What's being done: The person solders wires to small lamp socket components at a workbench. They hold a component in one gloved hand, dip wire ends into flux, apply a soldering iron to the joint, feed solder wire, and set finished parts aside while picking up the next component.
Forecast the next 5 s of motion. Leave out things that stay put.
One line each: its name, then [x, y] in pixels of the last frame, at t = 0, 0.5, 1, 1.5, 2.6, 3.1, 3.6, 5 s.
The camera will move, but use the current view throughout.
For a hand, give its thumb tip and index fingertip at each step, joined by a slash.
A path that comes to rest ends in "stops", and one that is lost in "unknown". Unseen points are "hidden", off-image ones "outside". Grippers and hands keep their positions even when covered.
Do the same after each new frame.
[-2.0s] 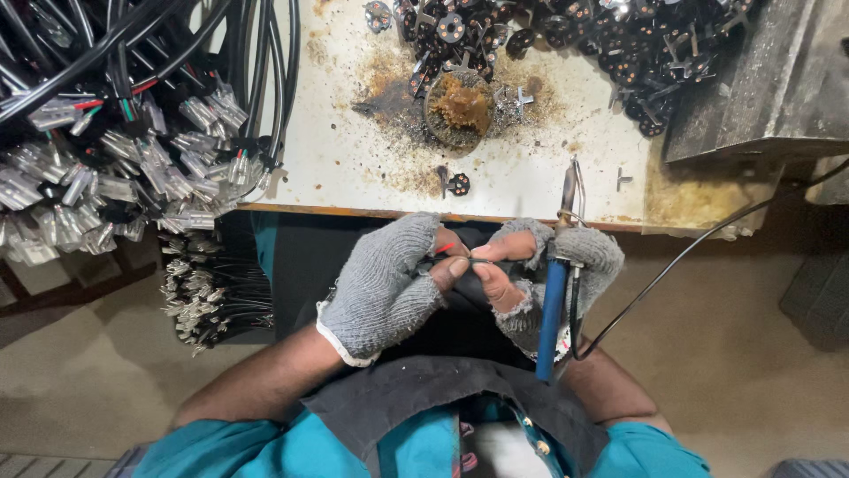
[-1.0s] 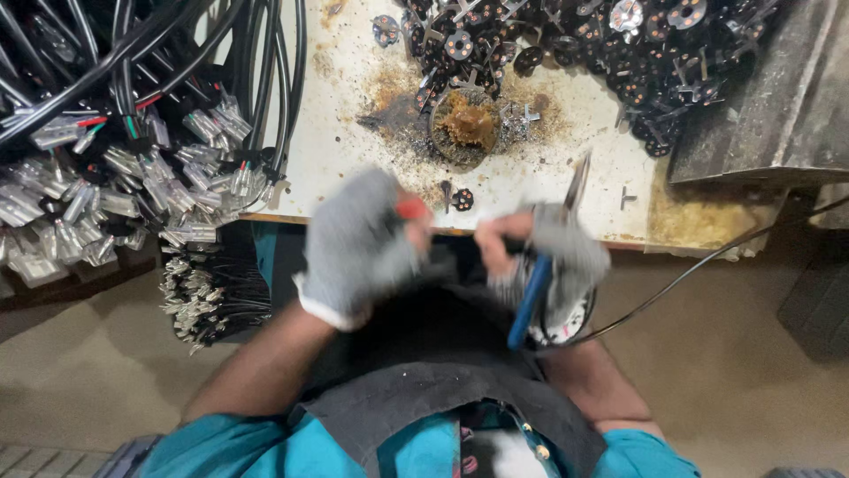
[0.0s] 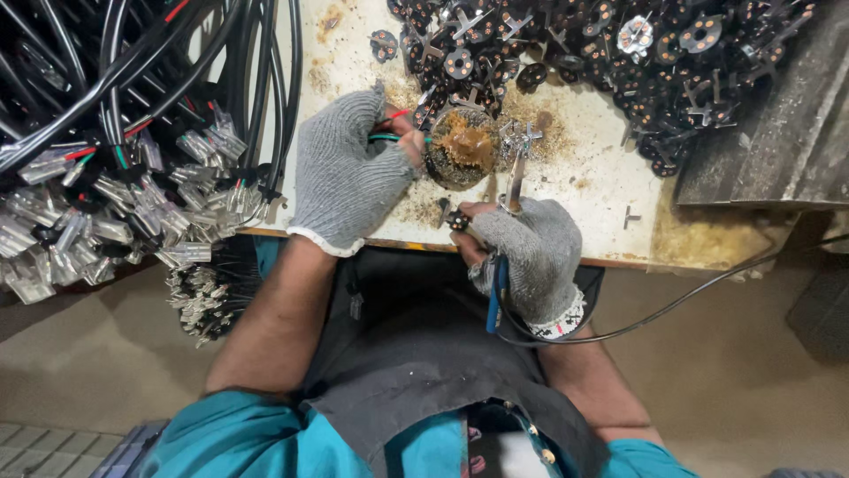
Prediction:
blue-handled soldering iron: [504, 250] [508, 254] [522, 293] [516, 303] [511, 305] [519, 305] [515, 306] [547, 247]
black cable with red and green wire ends: [386, 126] [414, 221] [434, 235] [437, 239] [449, 230] stops
left hand: [417, 138]/[402, 139] [421, 235]/[410, 218] [436, 243]/[434, 229] [438, 249]/[438, 223] [448, 243]/[441, 219] [455, 243]/[442, 222] [454, 241]/[444, 221] [451, 235]/[442, 222]
right hand: [457, 233]/[465, 212] [444, 260]/[477, 220] [479, 284]/[499, 260] [487, 288]/[486, 270] [483, 268]/[493, 290] [485, 288]/[488, 276] [484, 292]/[502, 298] [492, 231]/[512, 226]

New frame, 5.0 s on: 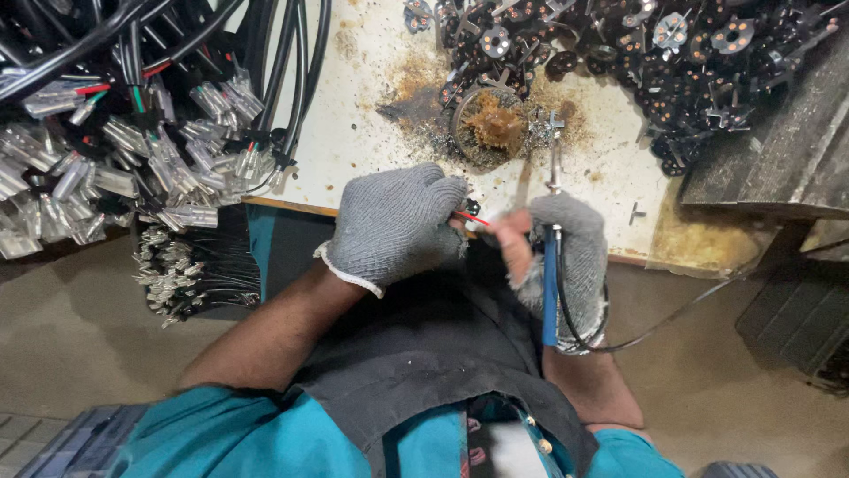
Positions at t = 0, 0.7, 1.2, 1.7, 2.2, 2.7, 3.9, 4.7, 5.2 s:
blue-handled soldering iron: [552, 239] [557, 247] [553, 241] [554, 240] [555, 234] [554, 238] [573, 224] [563, 230] [537, 243]
black cable with red and green wire ends: [462, 215] [438, 219] [462, 226] [445, 227] [446, 222] [446, 228] [411, 126] [408, 120] [411, 245]
small round black lamp socket disc: [471, 207] [453, 207] [473, 208] [477, 208] [472, 183] [474, 187] [441, 82] [433, 80] [457, 229]
left hand: [456, 222]/[449, 207] [428, 234]/[429, 213] [455, 230]/[443, 218] [465, 242]/[454, 223] [466, 232]/[457, 226] [466, 245]/[455, 230] [442, 135]/[424, 127] [435, 122]/[419, 119] [426, 267]/[415, 259]
right hand: [498, 220]/[518, 216] [497, 225]/[520, 206] [475, 238]/[494, 231] [477, 233]/[487, 224] [473, 233]/[488, 222] [479, 245]/[501, 235] [509, 199]/[518, 199] [508, 197]/[515, 199] [456, 250]/[487, 210]

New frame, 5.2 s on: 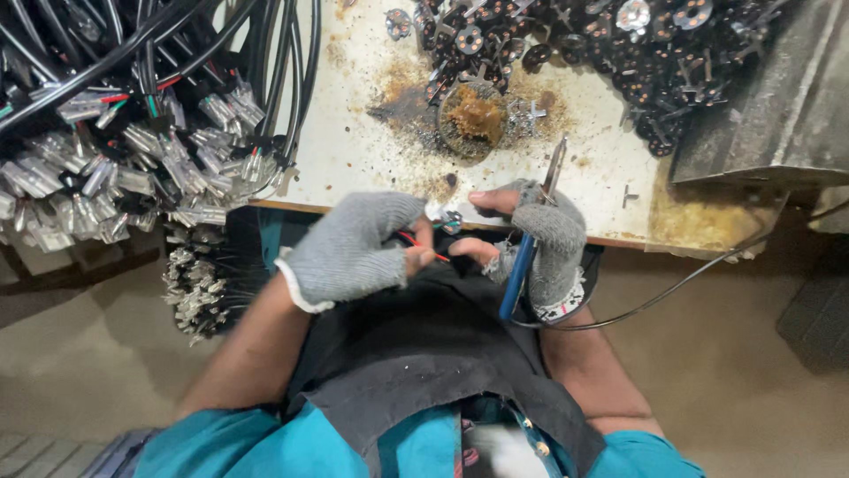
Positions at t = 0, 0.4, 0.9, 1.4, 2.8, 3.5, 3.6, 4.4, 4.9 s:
blue-handled soldering iron: [531, 231] [511, 237] [509, 225] [507, 225] [504, 286] [518, 275] [512, 287] [511, 289] [598, 197]
black cable with red and green wire ends: [410, 240] [434, 257] [433, 206] [439, 208] [454, 196] stops
small round black lamp socket disc: [451, 220] [473, 224] [457, 198] [457, 196] [461, 193] stops
left hand: [425, 261]/[415, 254] [443, 277]/[435, 264] [441, 218]/[431, 202] [442, 215]/[437, 190] [456, 208]/[444, 196] stops
right hand: [453, 243]/[480, 202] [478, 230]/[471, 208] [455, 217]/[469, 182] [450, 218]/[470, 187] [479, 255]/[489, 283] [491, 258]/[490, 246] [482, 256]/[494, 286] [480, 277]/[500, 293] [570, 220]/[599, 141]

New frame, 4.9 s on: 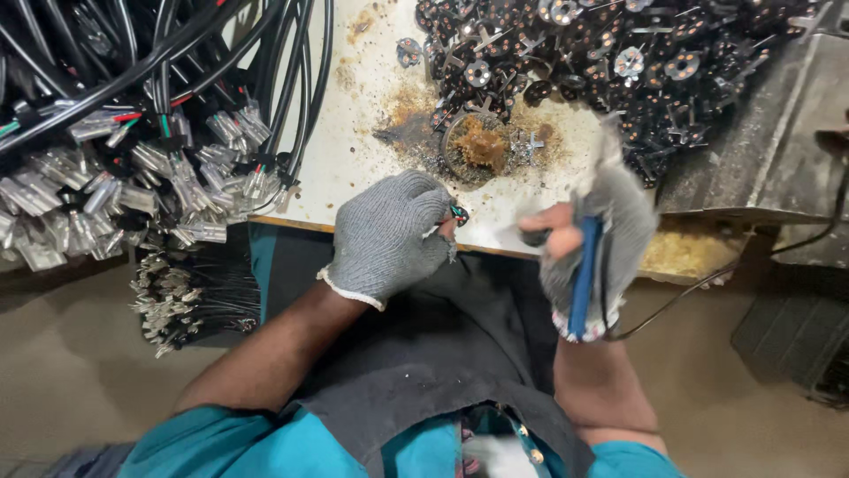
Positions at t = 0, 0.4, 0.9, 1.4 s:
blue-handled soldering iron: [593, 228] [568, 106] [589, 232] [513, 234]
right hand: [568, 249]/[593, 175] [541, 86]/[553, 63] [531, 216]/[572, 192] [484, 217]/[485, 211]

